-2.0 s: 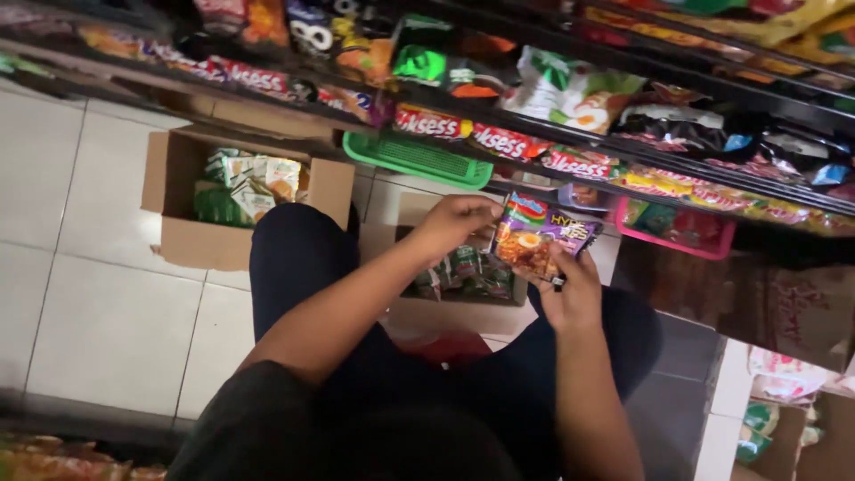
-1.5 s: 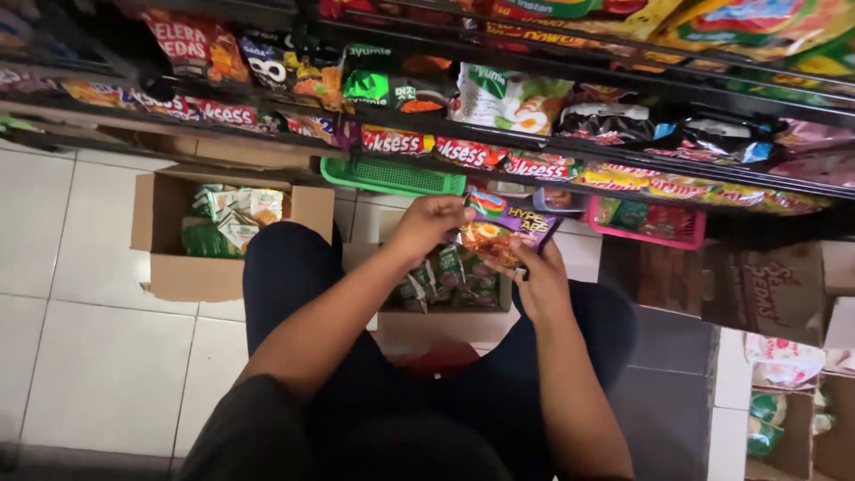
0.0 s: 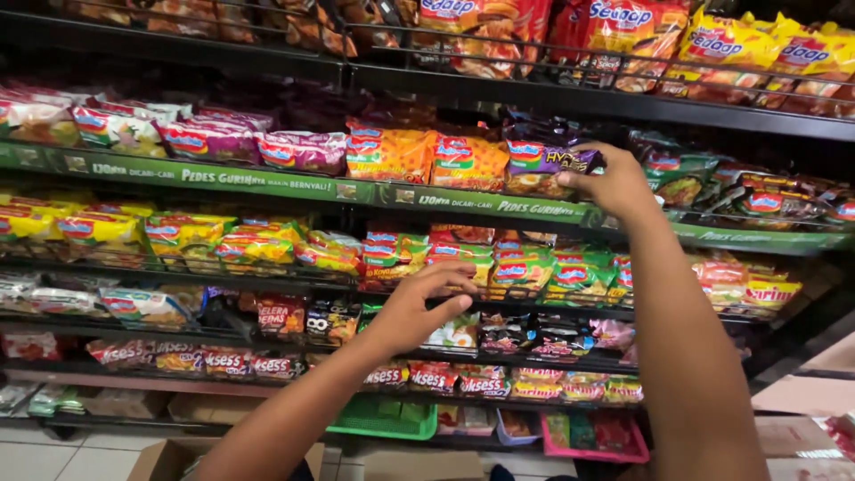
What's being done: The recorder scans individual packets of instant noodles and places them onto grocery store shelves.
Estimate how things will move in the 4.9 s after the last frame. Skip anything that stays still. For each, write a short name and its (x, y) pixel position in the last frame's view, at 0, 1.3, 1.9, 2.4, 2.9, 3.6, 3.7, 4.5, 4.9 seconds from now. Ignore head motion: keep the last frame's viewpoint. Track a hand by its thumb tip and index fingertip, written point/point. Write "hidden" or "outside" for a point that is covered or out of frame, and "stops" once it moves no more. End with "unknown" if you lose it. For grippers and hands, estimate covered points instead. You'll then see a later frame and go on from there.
dark green Indomie noodle packet: hidden (607, 184) (588, 189) (595, 183) (589, 189) (595, 171) (596, 177) stops
left hand: (466, 303)/(473, 291) (437, 329)/(442, 323) (495, 330)/(500, 325) (489, 328)/(495, 324) (481, 325)/(489, 323) (473, 324)/(476, 320) stops
right hand: (560, 181)/(574, 154) (650, 202)/(629, 177) (611, 194)/(620, 191) (593, 194)/(624, 165) (586, 217)/(589, 180) (583, 195)/(598, 143) (590, 195)/(617, 188) (598, 180)/(606, 148) (607, 177)/(612, 163)

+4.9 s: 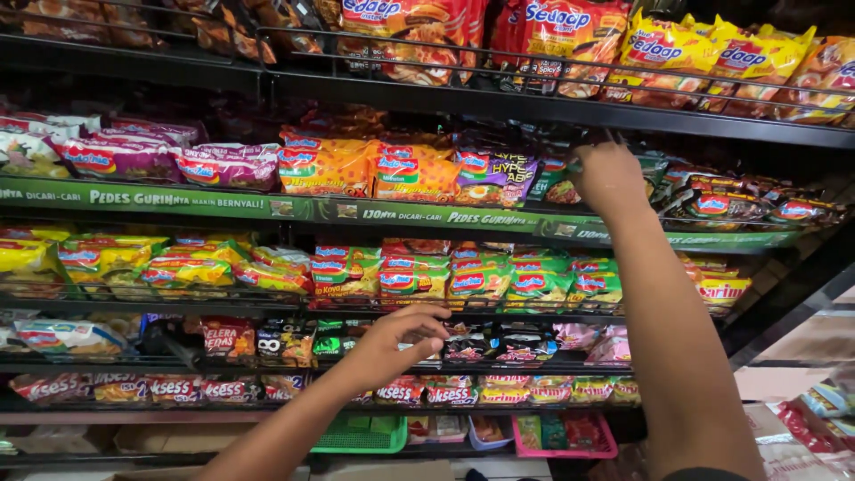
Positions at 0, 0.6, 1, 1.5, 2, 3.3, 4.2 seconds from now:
dark green Indomie noodle packet: (557, 180) (552, 186) (549, 182) (545, 185) (574, 156) hidden hidden
left hand: (438, 345)/(441, 339) (439, 351)/(444, 346) (430, 350)/(436, 346) (432, 352)/(437, 347) (439, 393)/(441, 387) outside (380, 392)/(383, 394)
right hand: (571, 175)/(575, 160) (564, 182)/(564, 164) (560, 182)/(558, 162) (558, 181)/(565, 161) (476, 367)/(480, 367) (417, 425)/(417, 403) (420, 394)/(419, 390)

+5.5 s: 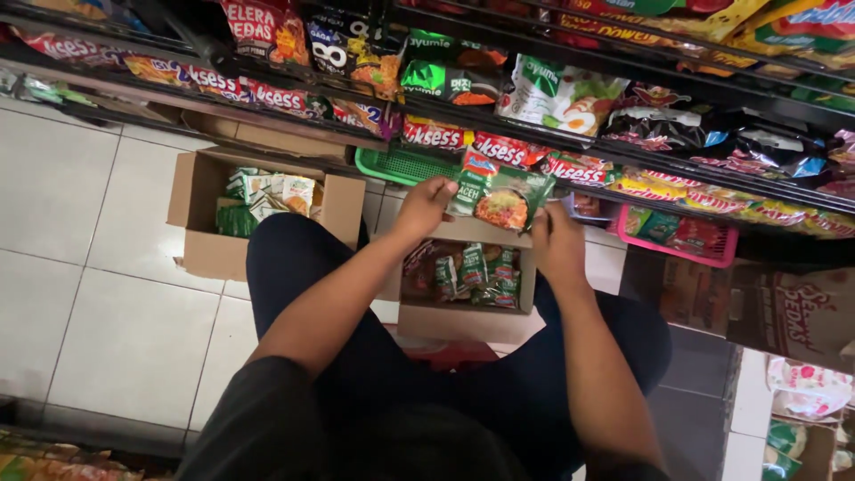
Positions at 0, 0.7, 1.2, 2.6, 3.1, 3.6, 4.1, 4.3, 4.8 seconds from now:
dark green Indomie noodle packet: (500, 192) (495, 191) (446, 193) (473, 211) (476, 233) (493, 219) (462, 187) (463, 188) (467, 193)
black handheld barcode scanner: hidden hidden hidden (537, 218) (552, 201) (574, 198) (517, 223) (514, 224) (521, 213)
left hand: (455, 184)/(455, 195) (447, 179)/(449, 183) (455, 209)/(456, 215) (457, 198)/(486, 207) (459, 183)/(504, 221) (482, 212)/(490, 203) (454, 183)/(454, 176) (455, 183)/(454, 176) (460, 189)/(452, 180)
right hand: (538, 212)/(539, 211) (524, 226)/(532, 222) (448, 225)/(457, 228) (531, 253)/(539, 233) (515, 239)/(532, 226) (532, 232)/(549, 227) (514, 255)/(525, 244) (512, 257)/(520, 241) (523, 258)/(531, 228)

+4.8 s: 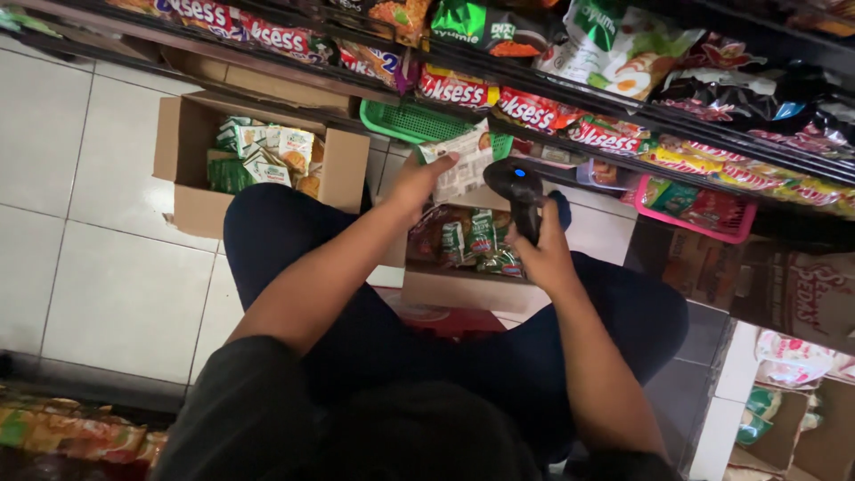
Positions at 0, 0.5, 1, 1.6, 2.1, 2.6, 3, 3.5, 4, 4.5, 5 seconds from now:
dark green Indomie noodle packet: (460, 162) (509, 161) (538, 166) (494, 159) (534, 172) (524, 170) (512, 182) (593, 167) hidden hidden outside
black handheld barcode scanner: (518, 190) (368, 106) outside outside outside outside outside outside outside outside hidden
left hand: (453, 157)/(444, 146) (458, 160)/(460, 146) (487, 165)/(493, 170) (474, 175)/(482, 155) (483, 166)/(496, 172) (481, 143)/(489, 150) (476, 150)/(473, 164) (534, 170)/(537, 138) unknown
right hand: (515, 234)/(526, 203) (401, 172)/(402, 115) outside (428, 199)/(434, 164) (520, 193)/(542, 168) (568, 179)/(538, 170) (554, 187)/(538, 186) (601, 207)/(616, 183) unknown

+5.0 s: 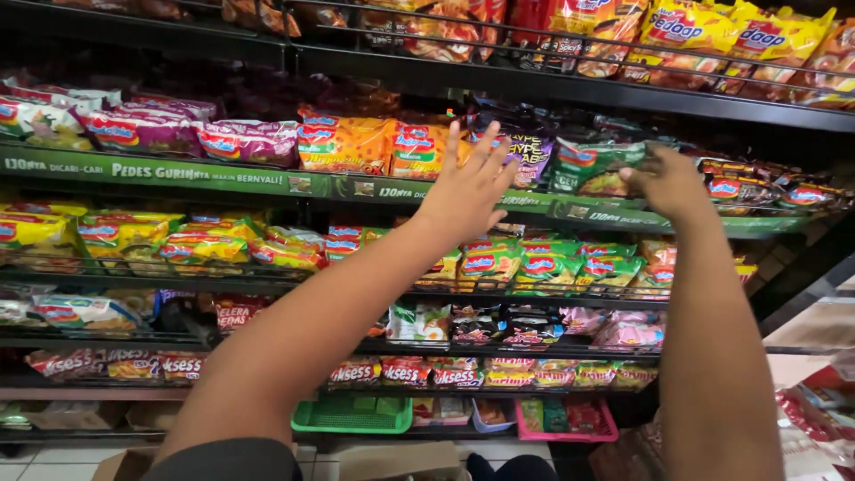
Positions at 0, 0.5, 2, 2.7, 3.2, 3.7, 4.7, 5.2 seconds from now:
purple Indomie Hype Abis noodle packet: hidden hidden hidden hidden outside (374, 463) (436, 400) (441, 383)
left hand: (502, 216)/(515, 158) (510, 226)/(518, 167) (493, 248)/(514, 187) (413, 474)/(413, 463) outside outside (399, 379)/(396, 372) (404, 391)/(400, 382)
right hand: (624, 172)/(634, 155) (589, 168)/(625, 146) (584, 172)/(639, 133) (463, 434)/(464, 424) (438, 419)/(439, 400) (435, 412)/(436, 394) (460, 376)/(449, 383) (463, 379)/(453, 375)

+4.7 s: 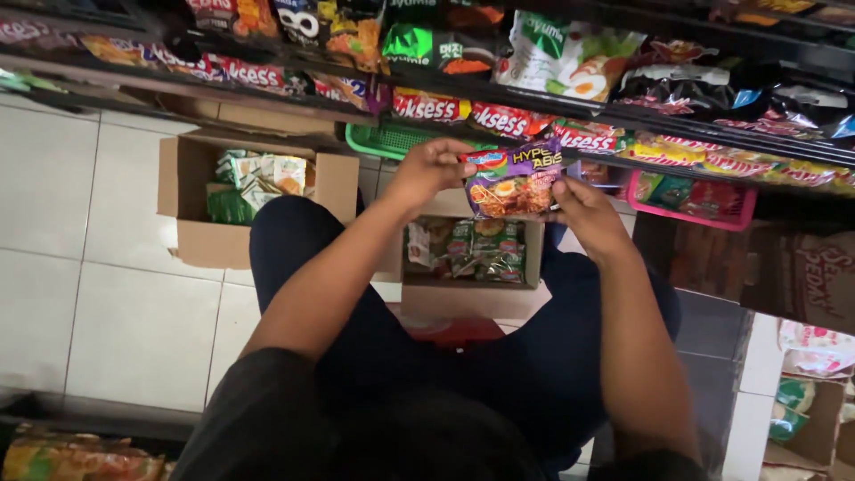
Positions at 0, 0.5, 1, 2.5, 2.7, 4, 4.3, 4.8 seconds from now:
black handheld barcode scanner: hidden hidden hidden (151, 22) (186, 26) (589, 187) (594, 182) (591, 178)
purple Indomie Hype Abis noodle packet: (513, 180) (526, 162) (520, 156) hidden hidden (513, 189) (514, 182) (509, 173)
left hand: (473, 168)/(471, 154) (476, 184)/(473, 168) (469, 171)/(465, 164) (462, 183)/(464, 156) (460, 186)/(467, 160) (491, 185)/(488, 157) (487, 165)/(481, 145) (492, 173)/(469, 125)
right hand: (556, 183)/(538, 183) (560, 188)/(548, 176) (557, 184)/(564, 176) (196, 77)/(238, 23) (225, 64)/(258, 39) (547, 204)/(568, 195) (549, 200)/(567, 196) (553, 193)/(571, 190)

